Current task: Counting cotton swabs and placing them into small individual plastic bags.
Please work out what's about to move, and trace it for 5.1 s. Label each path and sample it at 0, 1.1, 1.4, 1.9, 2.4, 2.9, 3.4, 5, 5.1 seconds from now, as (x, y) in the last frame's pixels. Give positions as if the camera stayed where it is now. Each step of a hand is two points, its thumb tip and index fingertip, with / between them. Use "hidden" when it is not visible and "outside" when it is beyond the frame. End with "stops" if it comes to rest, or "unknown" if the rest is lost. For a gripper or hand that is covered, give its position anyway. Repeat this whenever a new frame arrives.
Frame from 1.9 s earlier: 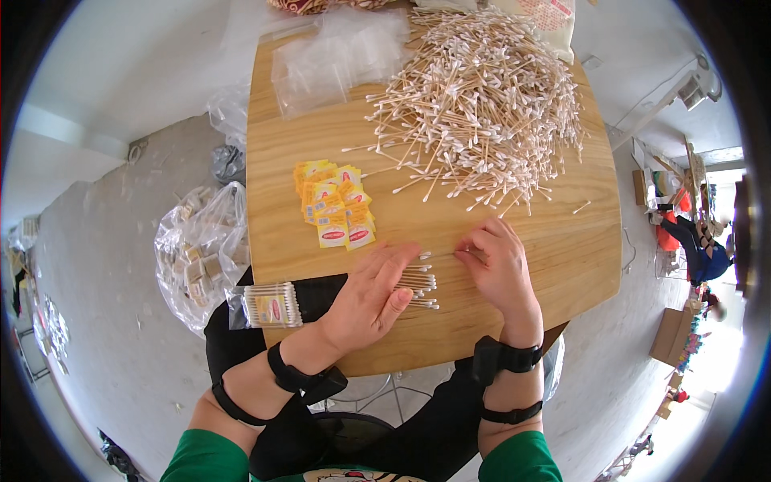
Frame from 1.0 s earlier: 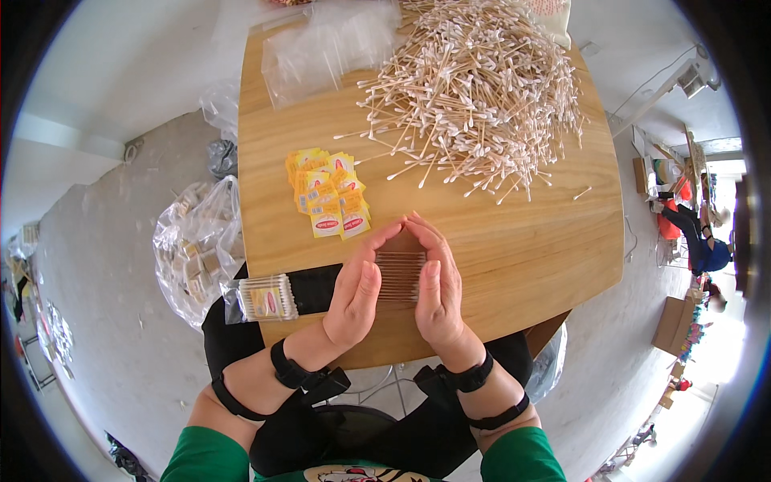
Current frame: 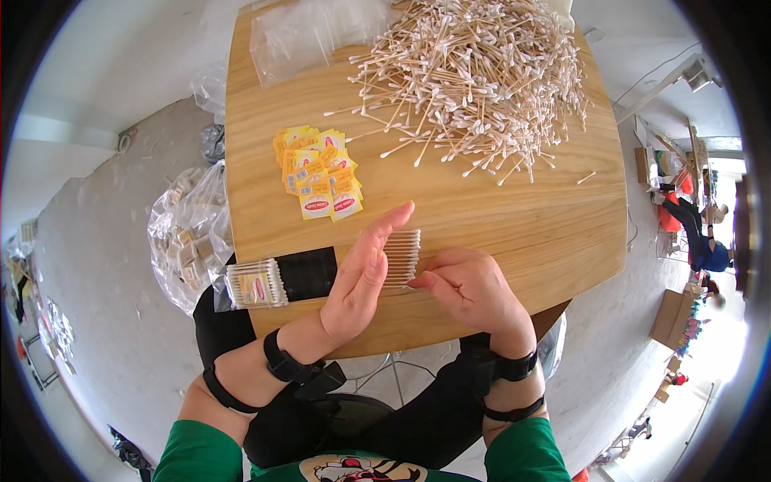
row of cotton swabs: (399, 260) (398, 265) (399, 265) (399, 267) (398, 269) (394, 271) hidden (282, 281) (280, 281)
small bunch of a few cotton swabs: hidden hidden hidden (404, 236) (404, 234) (458, 177) stops
right hand: (428, 279)/(420, 283) (430, 259)/(423, 266) (430, 256)/(423, 263) (434, 245)/(424, 251) (431, 244)/(425, 245) (456, 232)/(458, 218) (390, 273)/(402, 227) (310, 291)/(310, 235) (309, 289)/(308, 234)

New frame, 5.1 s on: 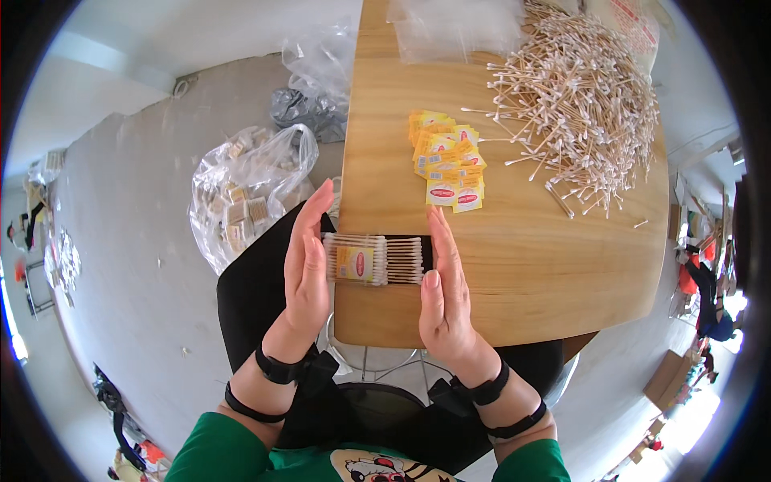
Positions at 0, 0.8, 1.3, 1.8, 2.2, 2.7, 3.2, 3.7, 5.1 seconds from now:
small bag of swabs with yellow label: (355, 260) (356, 262) (365, 258) (372, 253) (362, 253) (356, 248) (328, 252) (487, 203) (485, 255)
left hand: (305, 236)/(328, 189) (280, 231)/(320, 196) (331, 276)/(356, 213) (354, 251)/(355, 206) (344, 251)/(350, 202) (337, 250)/(338, 205) (315, 255)/(312, 205) (494, 231)/(526, 180) (492, 300)/(504, 286)
right hand: (415, 274)/(428, 219) (405, 265)/(395, 212) (409, 292)/(407, 236) (360, 290)/(390, 227) (364, 283)/(385, 224) (345, 279)/(367, 222) (328, 292)/(336, 224) (516, 235)/(526, 209) (520, 246)/(533, 242)

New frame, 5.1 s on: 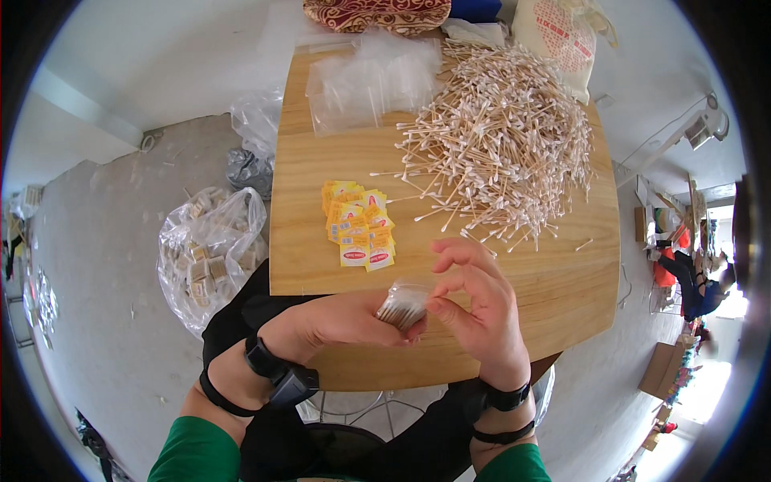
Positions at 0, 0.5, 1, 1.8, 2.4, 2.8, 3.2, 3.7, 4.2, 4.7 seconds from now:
small bag of swabs with yellow label: (404, 305) (409, 284) (410, 271) (410, 277) (409, 274) (411, 280) (410, 285) (418, 288) (420, 286) (428, 295)
left hand: (409, 345)/(421, 332) (421, 305)/(428, 288) (409, 274)/(420, 263) (404, 279)/(417, 269) (391, 270)/(390, 267) (401, 278)/(401, 272) (403, 281)/(401, 275) (405, 292)/(402, 284) (402, 295)/(396, 285) (402, 295)/(386, 290)
right hand: (425, 296)/(435, 292) (429, 277)/(434, 269) (422, 270)/(430, 272) (417, 276)/(431, 278) (432, 275)/(438, 272) (422, 280)/(429, 277) (418, 285)/(426, 278) (428, 292)/(437, 286) (428, 298)/(435, 294) (441, 300)/(459, 293)

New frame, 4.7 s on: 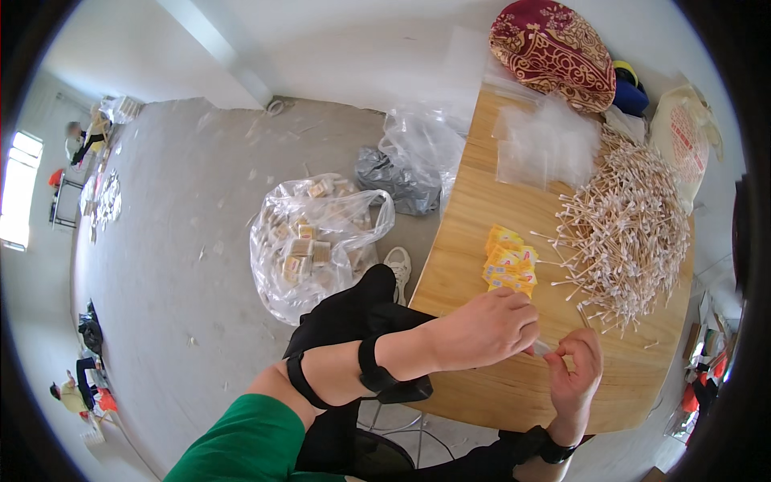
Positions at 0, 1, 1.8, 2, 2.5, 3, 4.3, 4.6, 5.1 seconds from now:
empty small clear plastic bag: hidden hidden (502, 143) (494, 139) (466, 343) (463, 349) (464, 441) (459, 447) (399, 360)
left hand: (522, 344)/(515, 335) (296, 279)/(296, 285) (502, 161)/(496, 154) (484, 150)/(477, 146) (466, 324)/(461, 324) (463, 317)/(458, 311) (447, 393)/(441, 388) (451, 391)/(457, 394) (427, 424)/(455, 367)
right hand: (542, 357)/(561, 355) (511, 337)/(518, 338) (477, 337)/(483, 336) (478, 332)/(485, 326) (482, 330)/(490, 320) (482, 349)/(479, 348) (499, 425)/(477, 412) (515, 438)/(490, 430) (442, 411)/(416, 401)

